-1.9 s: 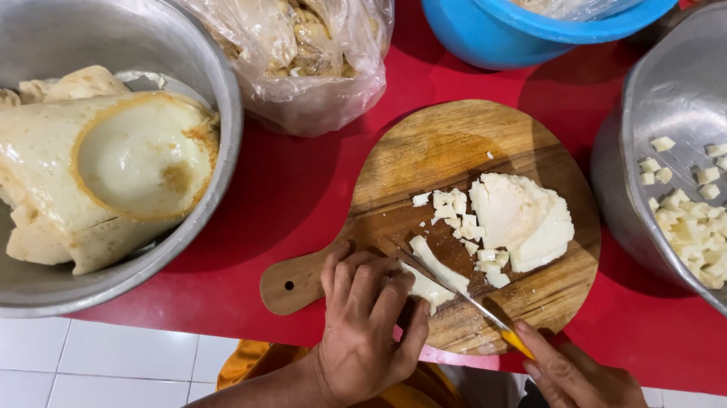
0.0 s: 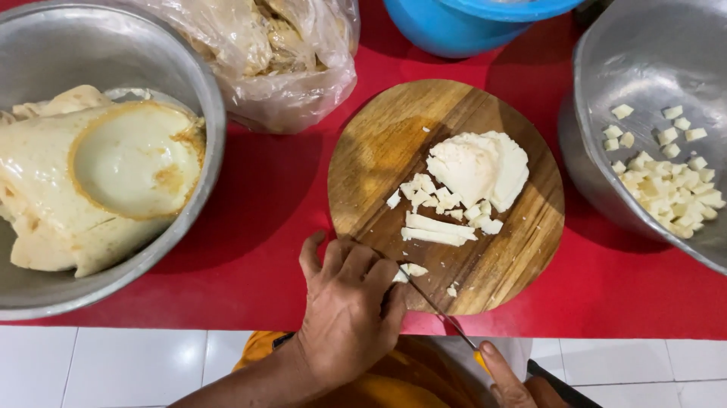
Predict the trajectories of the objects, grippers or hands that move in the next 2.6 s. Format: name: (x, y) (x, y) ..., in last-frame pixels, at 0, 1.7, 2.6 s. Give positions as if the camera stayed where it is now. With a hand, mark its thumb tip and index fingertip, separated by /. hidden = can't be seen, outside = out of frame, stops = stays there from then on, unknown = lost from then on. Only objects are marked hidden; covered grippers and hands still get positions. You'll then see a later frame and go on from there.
yellow-handled knife: hidden (499, 308) (490, 324)
white bamboo shoot strip: (432, 237) (448, 232) (447, 266)
left hand: (399, 284)/(389, 278) (429, 230)/(420, 223) (436, 278)/(420, 282)

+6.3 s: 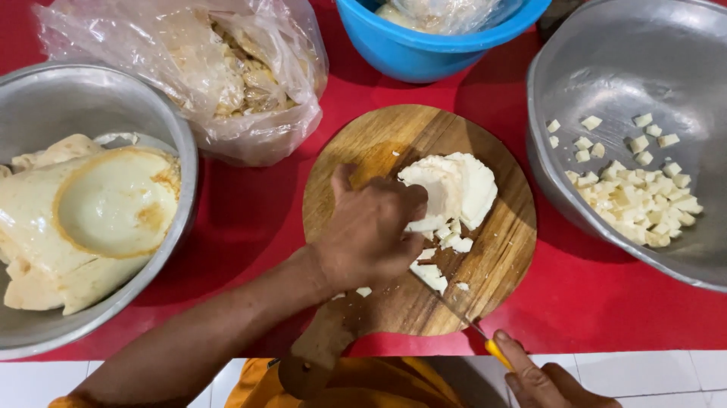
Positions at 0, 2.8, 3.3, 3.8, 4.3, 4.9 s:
yellow-handled knife: (468, 323) (443, 322) (524, 330) (398, 356) (400, 330) (454, 288)
white bamboo shoot strip: (408, 244) (408, 244) (409, 257) (411, 270) (407, 271) (399, 270)
left hand: (406, 240)/(404, 233) (395, 304)/(380, 313) (421, 248)/(412, 243) (383, 241)/(399, 243) (376, 245)/(404, 243) (393, 255)/(392, 252)
right hand: (515, 396)/(497, 337) (491, 386)/(481, 336) (566, 352)/(543, 382) (450, 399)/(436, 359) (459, 356)/(433, 333) (493, 344)/(486, 297)

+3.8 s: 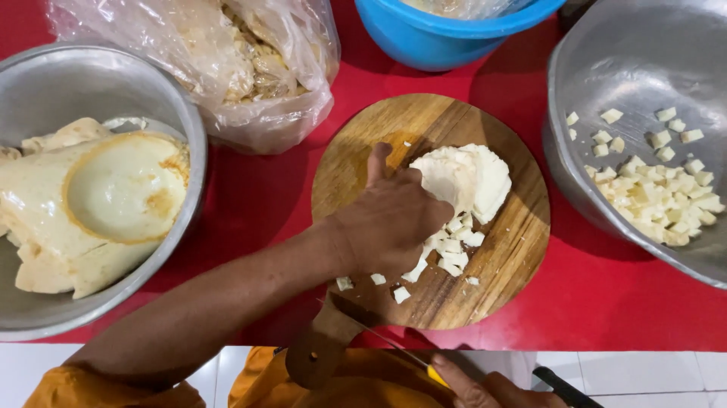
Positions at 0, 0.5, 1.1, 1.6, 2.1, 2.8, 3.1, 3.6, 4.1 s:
yellow-handled knife: (403, 351) (407, 326) (463, 284) (467, 311) (460, 306) (449, 316) (433, 301) (421, 330) (416, 319)
white bamboo shoot strip: (419, 265) (415, 267) (407, 265) (400, 264) (395, 270) (387, 275) (386, 281) hidden hidden
left hand: (392, 235)/(408, 238) (384, 239)/(412, 238) (402, 250)/(401, 247) (391, 283)/(392, 267) (389, 283)/(383, 272) (386, 285)/(372, 284) (383, 287)/(372, 289) (431, 203)/(466, 180) (417, 211)/(449, 184)
right hand: (455, 396)/(442, 355) (466, 353)/(441, 329) (500, 342)/(495, 294) (520, 383)/(507, 337) (504, 378)/(496, 327) (497, 393)/(490, 336) (480, 357)/(470, 317) (474, 372)/(454, 340) (464, 362)/(450, 328)

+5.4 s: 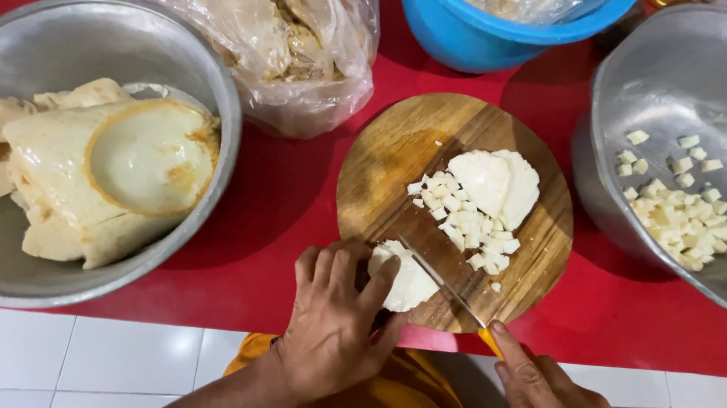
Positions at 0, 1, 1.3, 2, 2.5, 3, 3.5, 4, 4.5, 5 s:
yellow-handled knife: (461, 303) (497, 303) (509, 329) (514, 306) (463, 298) (454, 303) (450, 279) (455, 318) (456, 293) (443, 311)
rounded white bamboo shoot slice: (402, 278) (405, 270) (420, 253) (403, 258) (404, 269) (405, 269) (403, 269) (400, 270) (396, 275) (396, 275)
left hand: (405, 312)/(392, 259) (406, 301)/(394, 245) (419, 283)/(407, 225) (397, 291)/(391, 221) (406, 304)/(398, 257) (410, 299)/(398, 257) (410, 303)/(398, 253) (401, 295)/(391, 264) (394, 302)/(384, 272) (398, 296)/(385, 274)
right hand: (504, 368)/(496, 322) (539, 391)/(542, 329) outside/(564, 363) (548, 395)/(560, 338) (514, 371)/(511, 349) (504, 362)/(491, 329) (495, 338)/(486, 300) (503, 394)/(498, 342) (509, 362)/(491, 321) (484, 354)/(471, 319)

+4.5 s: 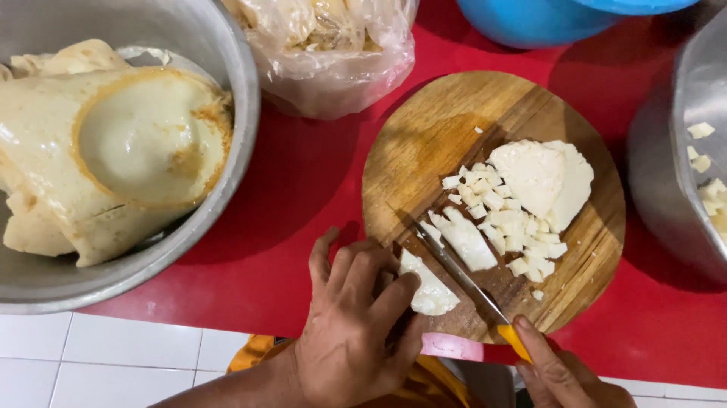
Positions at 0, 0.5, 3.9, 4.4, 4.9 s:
yellow-handled knife: (477, 295) (466, 316) hidden (483, 314) (481, 312)
white bamboo shoot strip: hidden hidden (437, 245) (450, 247) (445, 270)
left hand: (424, 317)/(414, 283) (427, 310)/(414, 284) (420, 243)/(418, 240) (433, 243)/(431, 243) (425, 297)/(440, 273)
right hand: (532, 370)/(517, 328) (509, 365)/(498, 328) unknown

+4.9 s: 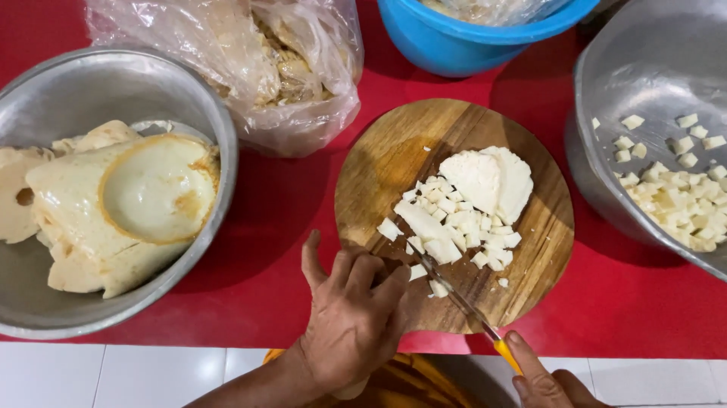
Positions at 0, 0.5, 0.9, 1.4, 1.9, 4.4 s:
yellow-handled knife: (471, 314) (461, 327) (478, 311) (484, 308) (463, 292) (439, 333)
white bamboo shoot strip: (416, 272) (416, 272) (404, 280) (395, 289) (395, 289) (390, 292)
left hand: (395, 295)/(404, 272) (390, 293)/(398, 283) (394, 273)/(390, 244) (377, 235)/(374, 230) (376, 238)/(370, 232) (387, 302)/(373, 307)
right hand: (523, 392)/(512, 336) (497, 379)/(497, 330) (529, 388)/(525, 335) (533, 404)/(526, 343) (521, 375)/(501, 318) (486, 375)/(484, 361)

